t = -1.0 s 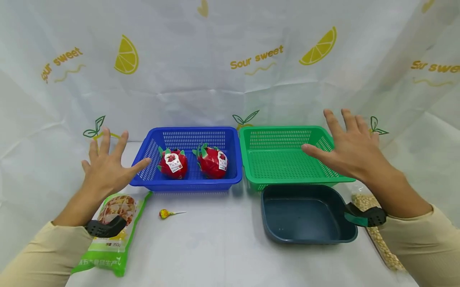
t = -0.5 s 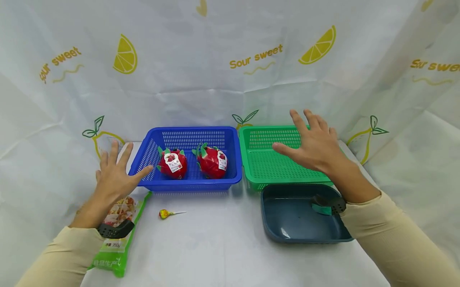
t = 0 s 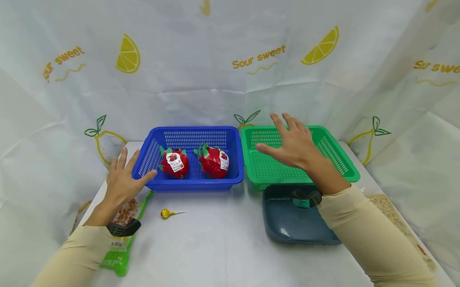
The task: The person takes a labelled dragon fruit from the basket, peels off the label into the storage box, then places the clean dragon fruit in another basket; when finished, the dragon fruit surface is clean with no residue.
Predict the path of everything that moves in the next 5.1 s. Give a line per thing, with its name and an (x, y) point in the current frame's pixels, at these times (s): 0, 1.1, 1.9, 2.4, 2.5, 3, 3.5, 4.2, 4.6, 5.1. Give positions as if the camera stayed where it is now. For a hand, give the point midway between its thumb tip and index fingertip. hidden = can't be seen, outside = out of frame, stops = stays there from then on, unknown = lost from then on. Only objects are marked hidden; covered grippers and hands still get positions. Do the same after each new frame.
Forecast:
red dragon fruit: (214, 163) (214, 163) (212, 163) (211, 163) (211, 164) (210, 164) (211, 153) (225, 200) (220, 220) (220, 221)
white fruit label sticker: (224, 160) (224, 160) (223, 164) (221, 165) (221, 165) (219, 166) (213, 143) (241, 197) (235, 217) (231, 215)

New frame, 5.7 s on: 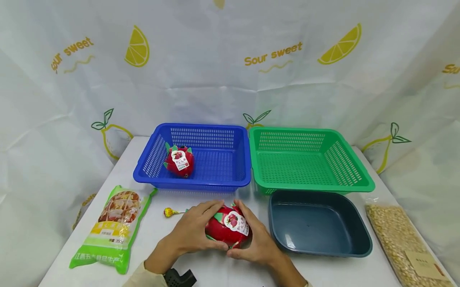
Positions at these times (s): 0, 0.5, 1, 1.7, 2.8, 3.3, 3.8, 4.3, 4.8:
white fruit label sticker: (236, 222) (236, 224) (235, 223) (237, 225) (297, 225) (288, 222) stops
right hand: (237, 226) (232, 209) (231, 219) (238, 221) (302, 221) (293, 220) (299, 213) (351, 178) (366, 177)

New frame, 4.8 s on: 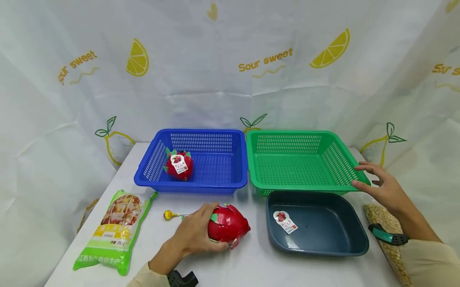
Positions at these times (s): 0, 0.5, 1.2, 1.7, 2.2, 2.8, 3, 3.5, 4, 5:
red dragon fruit: (226, 224) (241, 202) (313, 159) (326, 172) (328, 173) (319, 173) stops
left hand: (228, 225) (244, 200) (318, 154) (331, 168) (335, 167) (328, 164) (328, 155) (276, 143) (205, 146) (155, 165)

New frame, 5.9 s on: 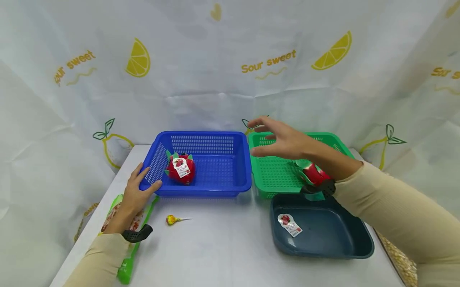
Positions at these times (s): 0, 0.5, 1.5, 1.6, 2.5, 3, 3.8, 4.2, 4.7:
red dragon fruit: (181, 169) (181, 169) (189, 163) (192, 164) (193, 161) (193, 158) (206, 155) (224, 207) (222, 228)
white fruit label sticker: (181, 167) (181, 167) (193, 160) (196, 159) (199, 156) (196, 152) (215, 149) (239, 206) (236, 227)
right hand: (254, 138) (201, 147) (195, 162) (197, 161) (203, 156) (199, 156) (212, 156) (231, 207) (229, 229)

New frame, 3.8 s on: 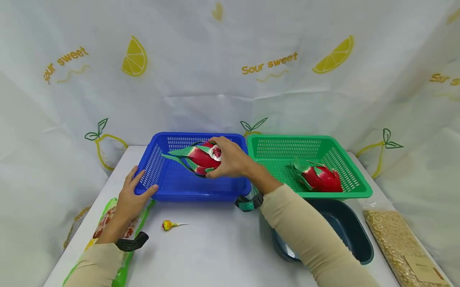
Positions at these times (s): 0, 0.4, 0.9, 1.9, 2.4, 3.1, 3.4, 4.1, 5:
red dragon fruit: (206, 159) (224, 213) (221, 234) stops
white fruit label sticker: (215, 152) (241, 212) (236, 233) (231, 231) (229, 233) (247, 222) (288, 218) (309, 230) (307, 226)
left hand: (154, 178) (153, 177) (161, 181) (227, 237) stops
right hand: (212, 160) (232, 213) (229, 235) (230, 228) (225, 226) (252, 218) (290, 209) (315, 229) (311, 221)

